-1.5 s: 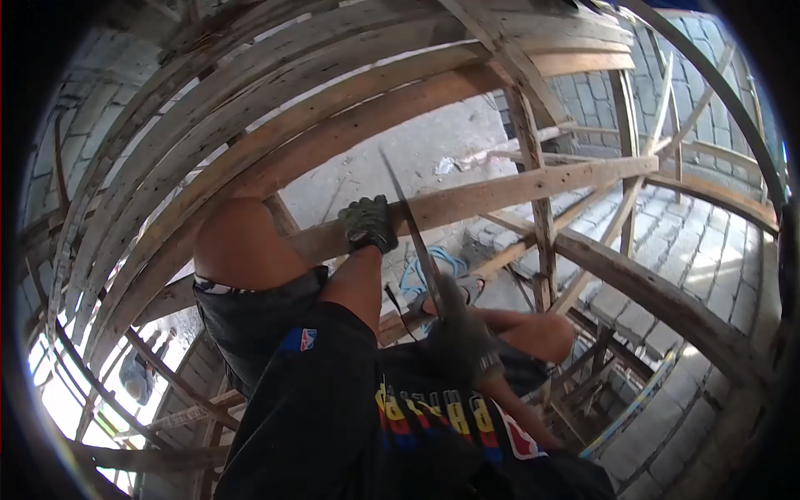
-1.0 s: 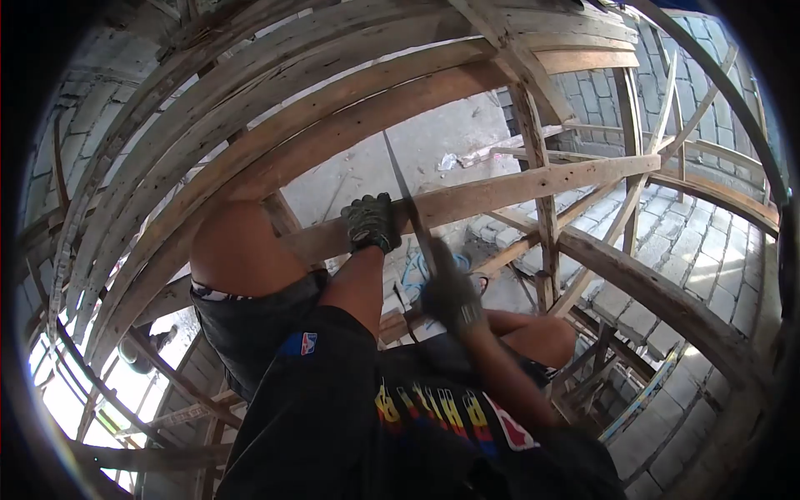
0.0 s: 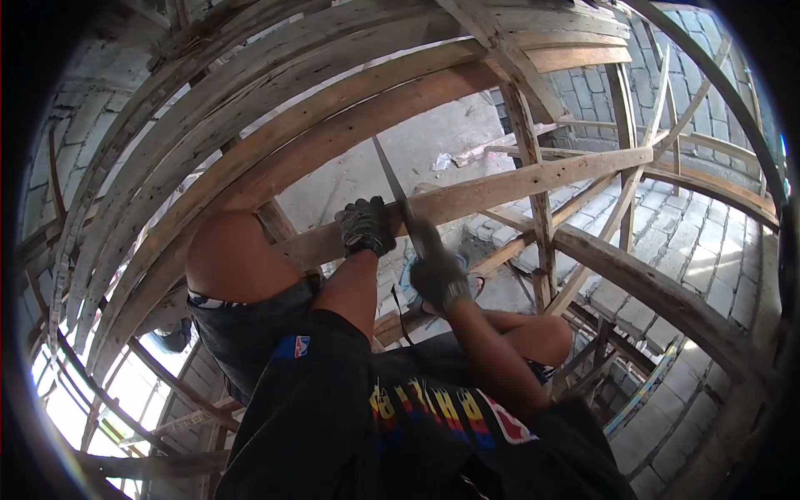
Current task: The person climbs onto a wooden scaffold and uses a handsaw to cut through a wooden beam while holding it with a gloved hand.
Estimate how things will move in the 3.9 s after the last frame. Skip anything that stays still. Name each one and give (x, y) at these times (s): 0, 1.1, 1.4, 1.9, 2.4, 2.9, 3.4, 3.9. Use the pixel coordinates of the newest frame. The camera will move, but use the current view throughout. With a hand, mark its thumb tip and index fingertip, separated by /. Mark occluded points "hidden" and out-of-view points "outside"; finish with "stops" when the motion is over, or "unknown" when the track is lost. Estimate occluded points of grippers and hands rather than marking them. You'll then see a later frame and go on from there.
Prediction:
handsaw: (405, 210) (405, 206) (408, 225) (407, 220) (404, 203) (419, 246) (410, 230) (409, 225)
right hand: (420, 265)/(422, 222) (415, 255)/(416, 211) (425, 283)/(424, 242) (420, 277)/(423, 232) (405, 245)/(411, 205) (428, 302)/(431, 261) (424, 293)/(427, 250) (427, 286)/(428, 243)

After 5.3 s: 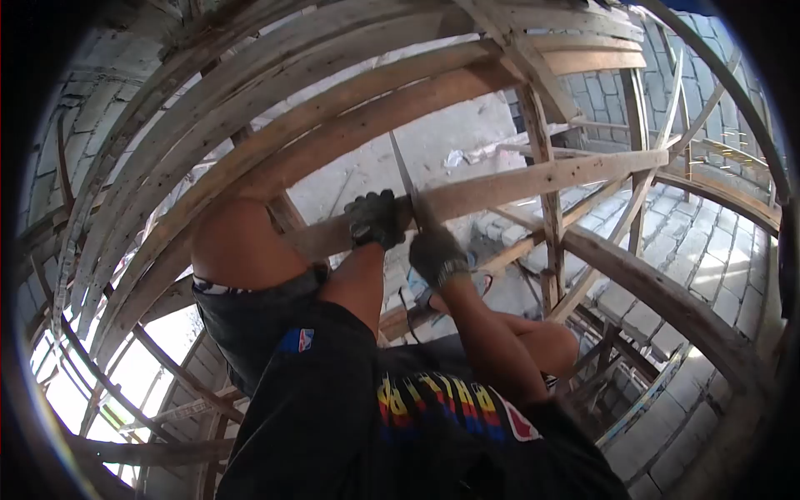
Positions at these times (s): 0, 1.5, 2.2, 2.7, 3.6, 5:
handsaw: (411, 194) (429, 229) (417, 222) (418, 225) (424, 235) (409, 197)
right hand: (420, 242)/(420, 204) (443, 299)/(439, 256) (451, 301)/(451, 280) (441, 298)/(449, 254) (449, 313)/(447, 272) (432, 259)/(433, 219)

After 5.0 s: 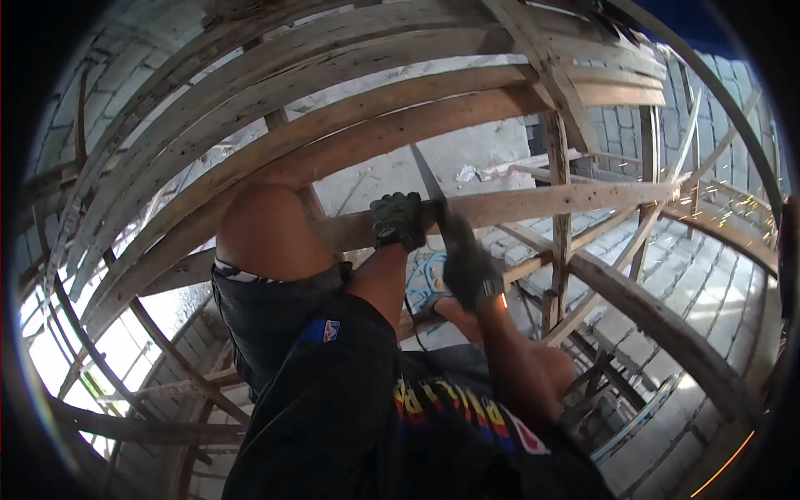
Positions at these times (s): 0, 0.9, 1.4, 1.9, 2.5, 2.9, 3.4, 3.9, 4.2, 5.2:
handsaw: (439, 203) (433, 187) (433, 189) (434, 190) (454, 245) (435, 192) (437, 197) (439, 205) (434, 193) (434, 191)
right hand: (453, 264)/(458, 227) (449, 236)/(447, 198) (447, 243)/(450, 206) (443, 248)/(447, 211) (466, 308)/(468, 266) (446, 240)/(446, 201) (445, 247)/(451, 209) (452, 266)/(449, 231) (447, 247)/(448, 211) (444, 256)/(448, 217)

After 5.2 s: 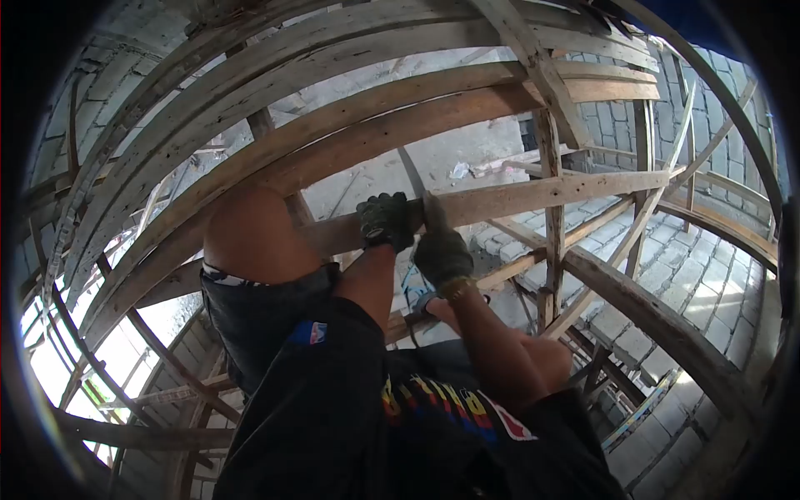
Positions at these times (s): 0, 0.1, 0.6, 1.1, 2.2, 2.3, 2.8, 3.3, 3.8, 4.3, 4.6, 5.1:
handsaw: (419, 191) (424, 204) (428, 217) (426, 212) (434, 241) (425, 203) (420, 196) (426, 206) (426, 211) (415, 186) (435, 241) (433, 233)
right hand: (431, 257)/(434, 218) (432, 271)/(437, 233) (439, 276)/(437, 248) (437, 274)/(439, 233) (448, 308)/(455, 269) (436, 257)/(437, 223) (435, 249)/(433, 211) (437, 258)/(441, 220) (446, 272)/(442, 246) (435, 242)/(432, 207) (453, 314)/(456, 277) (453, 309)/(450, 272)

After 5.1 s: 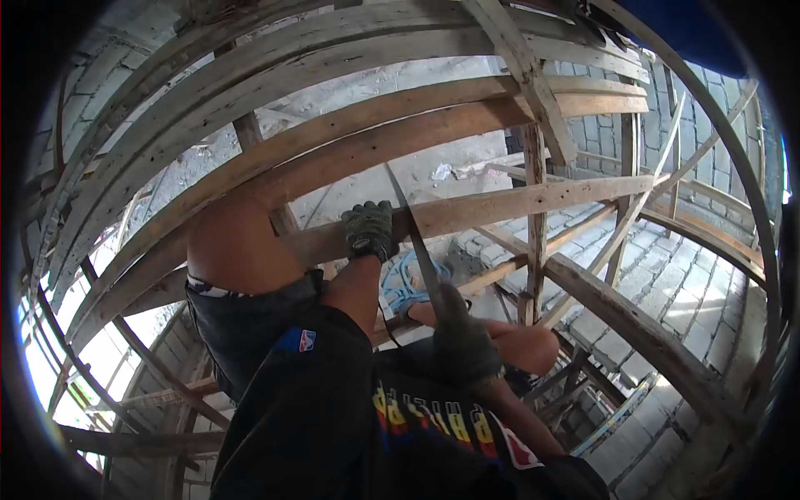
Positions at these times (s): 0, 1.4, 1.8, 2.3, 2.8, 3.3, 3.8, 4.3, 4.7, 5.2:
handsaw: (419, 246) (423, 257) (417, 237) (418, 239) (416, 231) (419, 238) (425, 243) (423, 247) (407, 206) (409, 208)
right hand: (438, 320)/(435, 284) (441, 321)/(445, 283) (431, 294)/(431, 254) (424, 303)/(426, 268) (426, 295)/(431, 258) (431, 306)/(437, 263) (432, 309)/(441, 265) (436, 309)/(436, 273) (420, 253)/(418, 218) (420, 264)/(421, 230)

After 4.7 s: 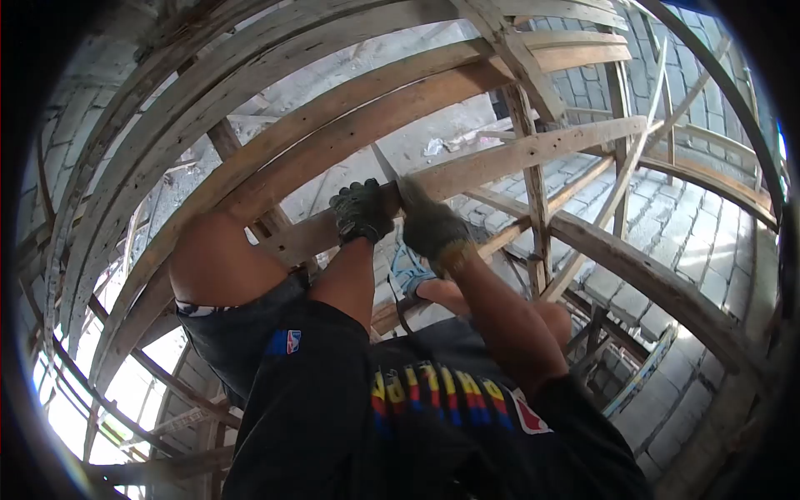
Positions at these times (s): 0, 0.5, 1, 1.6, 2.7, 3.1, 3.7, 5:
handsaw: (394, 182) (396, 184) (399, 193) (419, 226) (416, 226) (426, 236) (417, 224) (426, 230)
right hand: (415, 227)/(407, 193) (416, 239)/(412, 204) (422, 247)/(415, 221) (442, 289)/(438, 266) (445, 292)/(443, 253) (453, 301)/(449, 262) (439, 288)/(441, 251) (448, 308)/(450, 267)

